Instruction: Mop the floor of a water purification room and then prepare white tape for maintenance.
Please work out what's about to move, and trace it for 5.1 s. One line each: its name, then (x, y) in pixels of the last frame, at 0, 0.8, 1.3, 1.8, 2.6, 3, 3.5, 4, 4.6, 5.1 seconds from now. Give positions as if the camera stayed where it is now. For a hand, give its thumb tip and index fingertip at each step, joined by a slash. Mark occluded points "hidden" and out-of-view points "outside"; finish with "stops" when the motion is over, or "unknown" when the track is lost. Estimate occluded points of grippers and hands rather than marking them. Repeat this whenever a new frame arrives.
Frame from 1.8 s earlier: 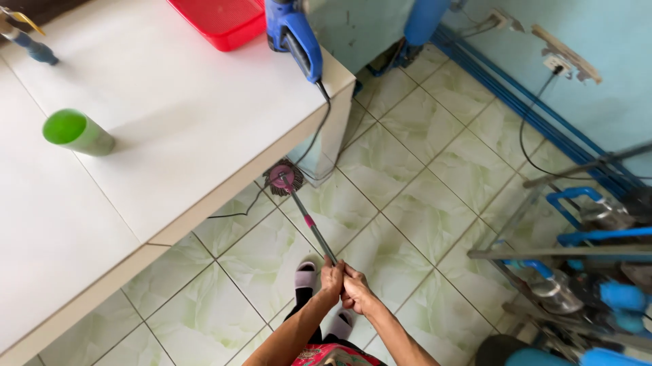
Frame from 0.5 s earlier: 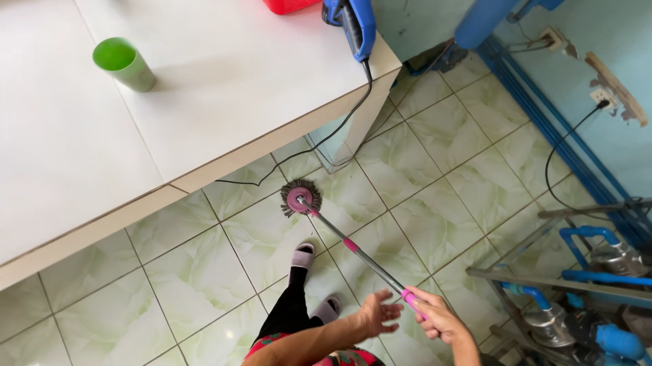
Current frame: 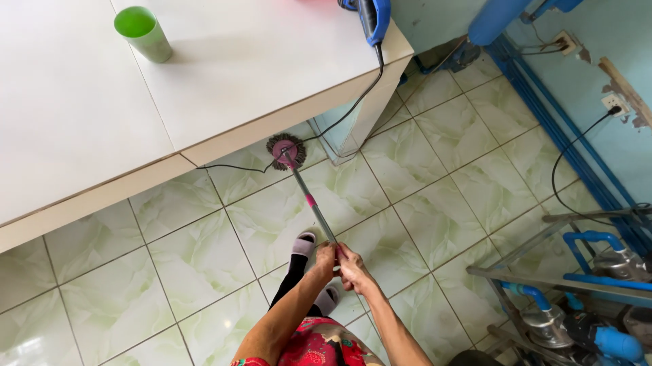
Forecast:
pink and gray spin mop: (311, 201) (305, 216) (277, 278) (229, 288) (177, 218) (221, 184) (241, 144) (219, 158) (176, 188) (223, 177)
left hand: (336, 243)/(339, 245) (331, 256)/(333, 263) (328, 311)/(329, 313) (272, 313)/(271, 315) (220, 271)/(220, 268) (226, 229)/(232, 227) (240, 180)/(242, 184) (229, 200)/(224, 211) (215, 225)/(219, 222) (232, 220)/(232, 213)
right hand: (342, 252)/(337, 243) (332, 270)/(326, 268) (315, 364)/(318, 326) (246, 348)/(248, 361) (200, 299)/(204, 292) (228, 226)/(229, 233) (244, 179)/(239, 182) (226, 203)/(220, 200) (218, 229)/(212, 230) (234, 220)/(229, 224)

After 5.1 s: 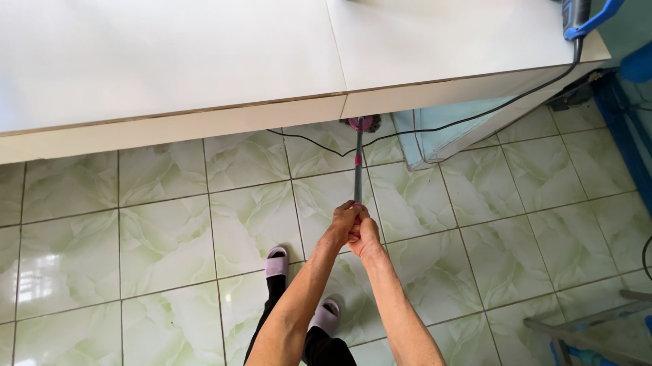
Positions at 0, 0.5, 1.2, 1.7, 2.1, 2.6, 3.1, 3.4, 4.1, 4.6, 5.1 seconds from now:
pink and gray spin mop: (359, 162) (291, 164) (383, 145) (343, 153) (289, 163) (322, 161) (325, 238) (304, 279) (273, 186) (265, 252) (242, 191)
left hand: (359, 206)/(353, 200) (312, 210)/(305, 207) (383, 186)/(383, 188) (338, 208)/(339, 204) (316, 207)/(317, 204) (348, 231)/(348, 214) (397, 333)/(384, 308) (346, 340)/(340, 329) (295, 231)/(295, 234) (294, 320)/(290, 317) (263, 242)/(256, 230)
right hand: (361, 207)/(357, 209) (316, 213)/(310, 208) (382, 188)/(377, 187) (342, 201)/(339, 205) (319, 209)/(317, 208) (345, 251)/(348, 225) outside/(404, 343) outside/(346, 349) (290, 245)/(287, 248) (292, 331)/(286, 326) (260, 243)/(255, 263)

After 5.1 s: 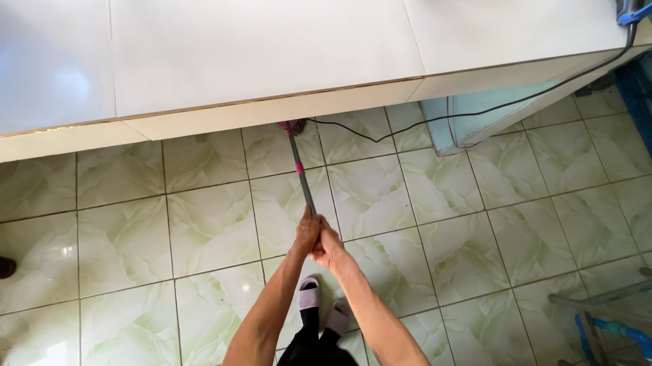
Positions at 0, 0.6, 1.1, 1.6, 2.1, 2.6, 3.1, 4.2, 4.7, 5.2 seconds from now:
pink and gray spin mop: (300, 168) (285, 218) (269, 180) (239, 176) (233, 255) (223, 254) (267, 272) (238, 210) (302, 184) (261, 194)
left hand: (318, 216)/(308, 206) (316, 274)/(302, 265) (284, 239)/(275, 229) (258, 226)/(255, 225) (249, 322)/(240, 305) (240, 306)/(235, 294) (258, 332)/(257, 301) (175, 240)/(188, 232) (267, 213)/(275, 214) (195, 221)/(207, 218)
right hand: (320, 216)/(318, 233) (319, 286)/(317, 281) (287, 244)/(283, 252) (260, 232)/(257, 244) (242, 338)/(236, 335) (223, 319)/(217, 324) (249, 341)/(239, 346) (202, 232)/(194, 232) (283, 209)/(283, 211) (211, 216)/(219, 217)

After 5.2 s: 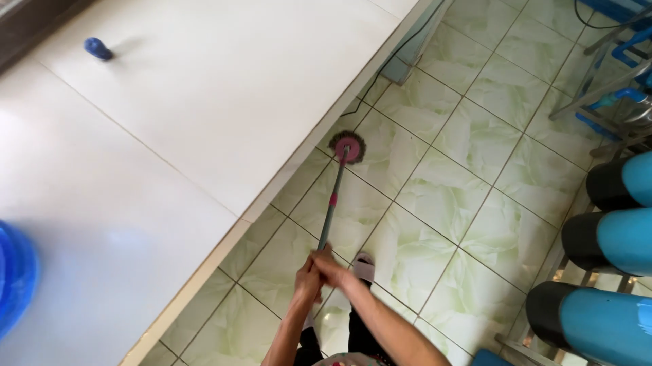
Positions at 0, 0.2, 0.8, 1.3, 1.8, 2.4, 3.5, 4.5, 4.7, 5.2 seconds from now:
pink and gray spin mop: (333, 201) (309, 232) (343, 178) (385, 104) (377, 142) (317, 227) (394, 106) (356, 229) (368, 216) (412, 156)
left hand: (315, 260)/(315, 252) (283, 300)/(282, 291) (324, 228)/(327, 225) (378, 139)/(380, 149) (365, 189)/(361, 185) (288, 285)/(289, 276) (393, 140)/(393, 144) (327, 280)/(330, 270) (346, 262)/(347, 251) (397, 196)/(397, 194)
right hand: (310, 253)/(312, 251) (280, 286)/(277, 294) (322, 220)/(318, 230) (383, 144)/(376, 148) (361, 186)/(363, 180) (285, 277)/(280, 284) (386, 143)/(388, 141) (329, 268)/(330, 266) (346, 250)/(345, 255) (397, 191)/(395, 196)

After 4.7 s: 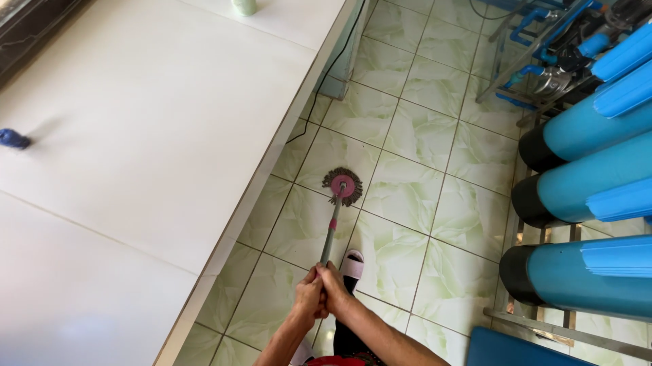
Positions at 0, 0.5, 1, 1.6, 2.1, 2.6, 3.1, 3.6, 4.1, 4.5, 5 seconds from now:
pink and gray spin mop: (333, 224) (363, 156) (382, 113) (369, 220) (379, 221) (401, 161) (413, 130) (419, 91) (422, 113) (423, 164) (432, 204)
left hand: (320, 276)/(320, 263) (357, 197)/(358, 195) (388, 153)/(391, 155) (373, 267)/(374, 271) (382, 273)/(384, 277) (398, 200)/(401, 204) (410, 170)/(412, 174) (413, 123)/(407, 119) (416, 153)/(413, 149) (423, 199)/(424, 201) (436, 246)/(431, 238)
right hand: (320, 263)/(320, 268) (356, 192)/(355, 197) (384, 147)/(381, 152) (377, 268)/(373, 274) (387, 276)/(383, 278) (406, 200)/(400, 198) (418, 167)/(415, 166) (420, 119)/(419, 117) (426, 147)/(422, 144) (427, 204)/(427, 204) (445, 245)/(444, 245)

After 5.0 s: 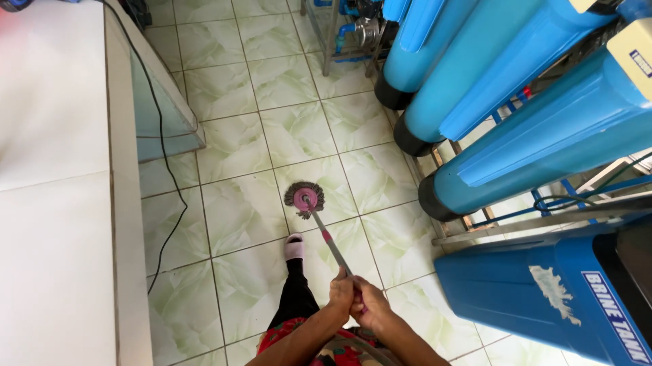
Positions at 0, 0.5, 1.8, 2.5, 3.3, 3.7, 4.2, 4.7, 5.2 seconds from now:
pink and gray spin mop: (326, 236) (322, 188) (326, 119) (362, 187) (331, 113) (329, 104) (348, 108) (354, 91) (357, 81)
left hand: (350, 276)/(345, 265) (345, 230)/(340, 223) (341, 159)/(337, 154) (388, 227)/(378, 220) (345, 148)/(342, 145) (345, 141)/(344, 141) (357, 145)/(355, 142) (361, 121)/(360, 123) (360, 109)/(359, 110)
right hand: (355, 274)/(355, 276) (349, 229)/(349, 229) (343, 155)/(340, 154) (394, 225)/(389, 225) (348, 143)/(346, 144) (349, 136)/(346, 137) (362, 145)/(357, 144) (367, 132)/(364, 131) (365, 120)/(361, 120)

